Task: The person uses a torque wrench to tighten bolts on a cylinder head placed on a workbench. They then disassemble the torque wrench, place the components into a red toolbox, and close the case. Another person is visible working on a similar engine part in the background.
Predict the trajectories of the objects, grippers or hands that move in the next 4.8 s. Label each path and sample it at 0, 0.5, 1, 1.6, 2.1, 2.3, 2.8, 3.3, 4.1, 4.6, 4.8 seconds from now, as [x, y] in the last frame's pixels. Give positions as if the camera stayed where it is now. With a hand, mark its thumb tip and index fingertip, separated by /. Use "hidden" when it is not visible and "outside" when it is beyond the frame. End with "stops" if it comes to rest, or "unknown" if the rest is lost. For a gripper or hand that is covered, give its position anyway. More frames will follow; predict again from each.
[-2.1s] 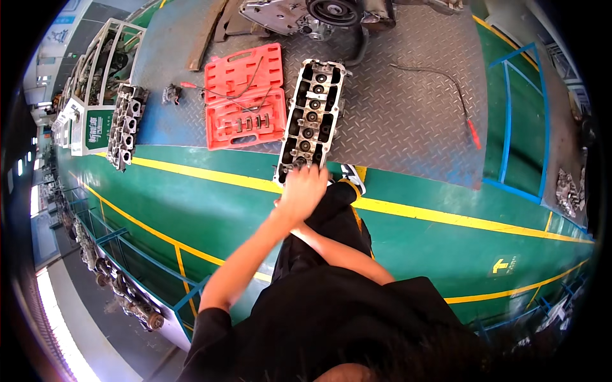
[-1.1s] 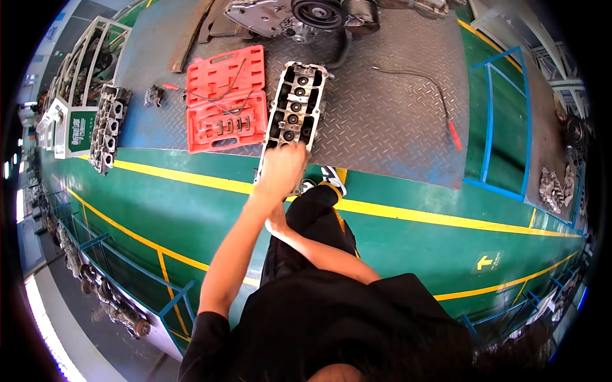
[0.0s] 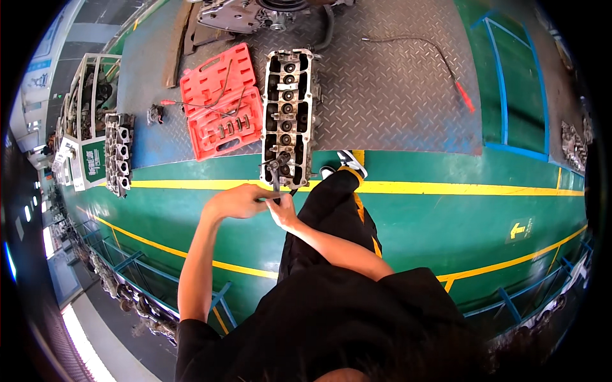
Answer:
steel engine valve: [268, 165] hidden hidden [267, 177] [254, 168] [286, 162] [266, 153] [255, 168] [265, 173] [285, 163] [250, 150]
left hand: [263, 194]/[278, 182] [274, 182]/[283, 160] [276, 177]/[285, 158] [257, 186]/[271, 172] [244, 178]/[249, 168] [268, 180]/[284, 167] [261, 163]/[270, 144] [245, 175]/[252, 159] [251, 190]/[265, 171] [267, 190]/[287, 172] [255, 173]/[264, 154]

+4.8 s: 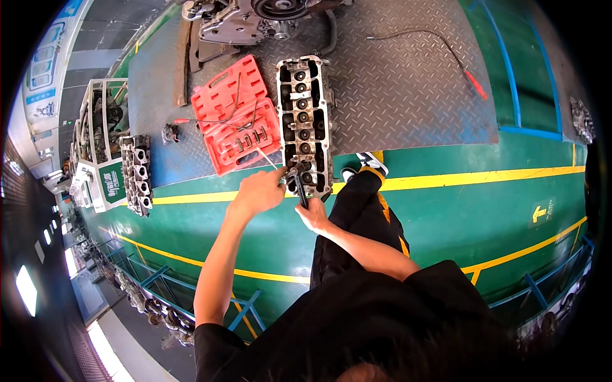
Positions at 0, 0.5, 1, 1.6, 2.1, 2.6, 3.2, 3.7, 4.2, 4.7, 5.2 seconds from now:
black valve spring compressor clamp: [301, 189] [300, 187] [299, 188] [300, 185] [307, 192] [314, 199] [310, 193] stops
steel engine valve: [271, 161] [307, 163] [304, 159] [292, 175] [308, 172] [316, 166] [299, 156] [294, 152] [289, 180] [280, 181] [291, 181]
left hand: [278, 184]/[285, 165] [287, 186]/[300, 162] [283, 181]/[301, 164] [287, 207]/[302, 195] [300, 195]/[317, 177] [291, 181]/[303, 155] [287, 181]/[303, 160] [277, 170]/[301, 151] [270, 199]/[279, 180] [269, 190]/[268, 179] [287, 192]/[282, 205]

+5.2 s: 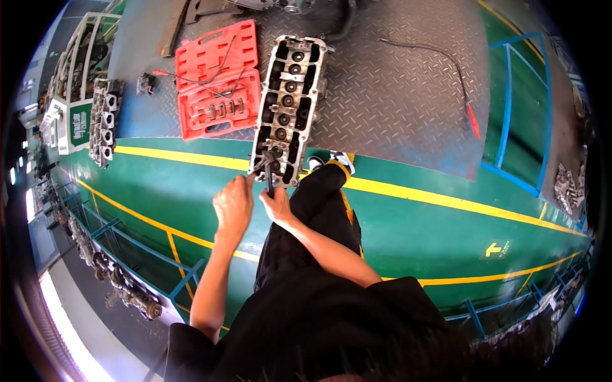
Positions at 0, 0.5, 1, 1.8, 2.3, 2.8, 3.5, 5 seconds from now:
black valve spring compressor clamp: [270, 179] [268, 182] [267, 185] [264, 183] [263, 193] [262, 188] [264, 193] [140, 282]
steel engine valve: [258, 167] [262, 157] [254, 156] [242, 154] [256, 174] [261, 165] [246, 167] [142, 294]
left hand: [252, 178]/[244, 190] [269, 152]/[296, 158] [262, 171]/[257, 162] [249, 147]/[252, 167] [238, 174]/[255, 172] [250, 172]/[244, 165] [242, 180]/[242, 178] [148, 297]/[141, 300]
right hand: [261, 193]/[268, 203] [258, 191]/[260, 200] [257, 193]/[265, 204] [259, 194]/[267, 204] [253, 196]/[259, 205] [254, 198]/[262, 208] [255, 202]/[268, 211] [127, 278]/[148, 287]

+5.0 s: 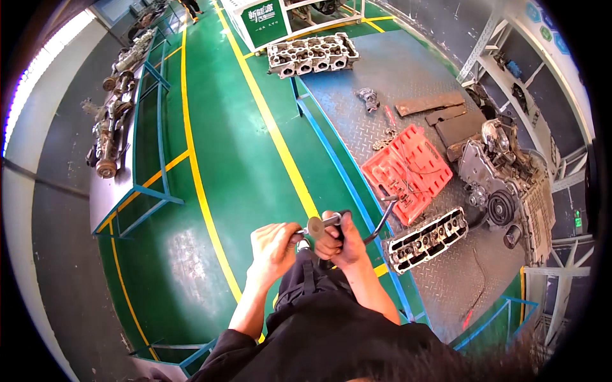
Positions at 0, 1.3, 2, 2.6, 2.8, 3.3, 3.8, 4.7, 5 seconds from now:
black valve spring compressor clamp: [368, 237] [366, 232] [387, 283] [405, 287] [413, 281] [407, 288] [388, 265] [391, 273] [402, 272]
steel engine valve: [309, 229] [282, 227] [291, 238] [283, 273] [307, 273] [338, 231] [320, 317] [313, 181] [332, 175]
left hand: [299, 234]/[298, 231] [335, 301]/[325, 275] [315, 168]/[331, 161] [298, 269]/[288, 260] [319, 259]/[307, 248] [331, 270]/[339, 261] [331, 315]/[321, 285] [309, 176]/[327, 197] [329, 163]/[335, 192]
right hand: [352, 216]/[336, 238] [352, 219]/[348, 239] [339, 244]/[341, 256] [349, 284]/[343, 296] [377, 284]/[362, 284] [380, 241]/[376, 254] [366, 261]/[348, 267] [347, 216]/[355, 223] [353, 217]/[362, 220]

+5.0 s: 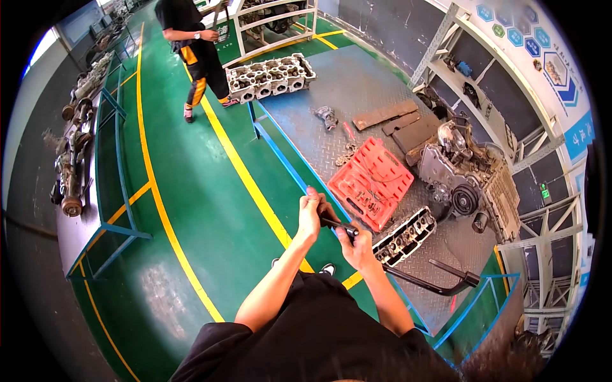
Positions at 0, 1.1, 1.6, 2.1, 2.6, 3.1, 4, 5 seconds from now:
black valve spring compressor clamp: [390, 270] [382, 273] [390, 281] [402, 296] [411, 301] [403, 283] [428, 273] [395, 265]
steel engine valve: [312, 195] [305, 232] [336, 279] [346, 284] [338, 260] [329, 237] hidden hidden
left hand: [309, 184]/[316, 210] [313, 250]/[301, 223] [326, 274]/[338, 270] [363, 259]/[370, 251] [330, 235]/[343, 224] [343, 228]/[348, 234] [344, 192]/[353, 225] [333, 250]/[336, 235]
right hand: [336, 230]/[344, 232] [327, 244]/[333, 247] [371, 241]/[361, 262] [381, 244]/[363, 266] [374, 245]/[366, 253] [357, 244]/[361, 244] [363, 251]/[379, 249] [349, 248]/[354, 258]

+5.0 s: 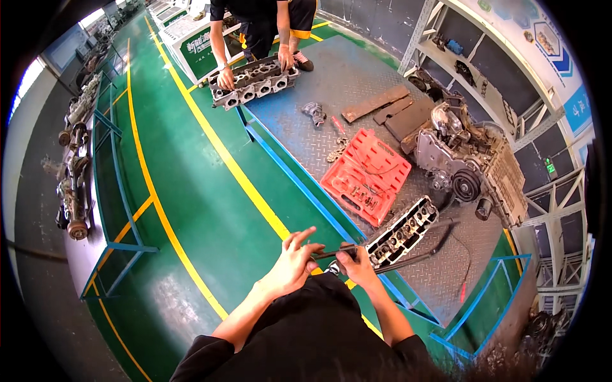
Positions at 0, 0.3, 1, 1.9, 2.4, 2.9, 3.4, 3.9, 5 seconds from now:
black valve spring compressor clamp: [387, 267] [368, 256] [373, 270] [384, 301] [395, 291] [404, 266] [344, 272] [335, 205] [347, 193]
steel engine valve: hidden [319, 278] [310, 300] [272, 293] [282, 226] [325, 236] [269, 225] [267, 178] [279, 154]
left hand: [316, 258]/[318, 243] [313, 287]/[326, 277] [303, 281]/[306, 268] [290, 291]/[303, 263] [283, 231]/[315, 248] [330, 235]/[316, 259] [269, 226]/[272, 212] [266, 202]/[283, 182] [302, 142]/[297, 140]
right hand: [335, 253]/[343, 262] [350, 258]/[341, 271] [336, 253]/[336, 274] [318, 279]/[328, 279] [326, 267]/[342, 264] [320, 269]/[337, 258] [289, 238]/[292, 240] [304, 164]/[300, 187] [317, 147]/[312, 163]

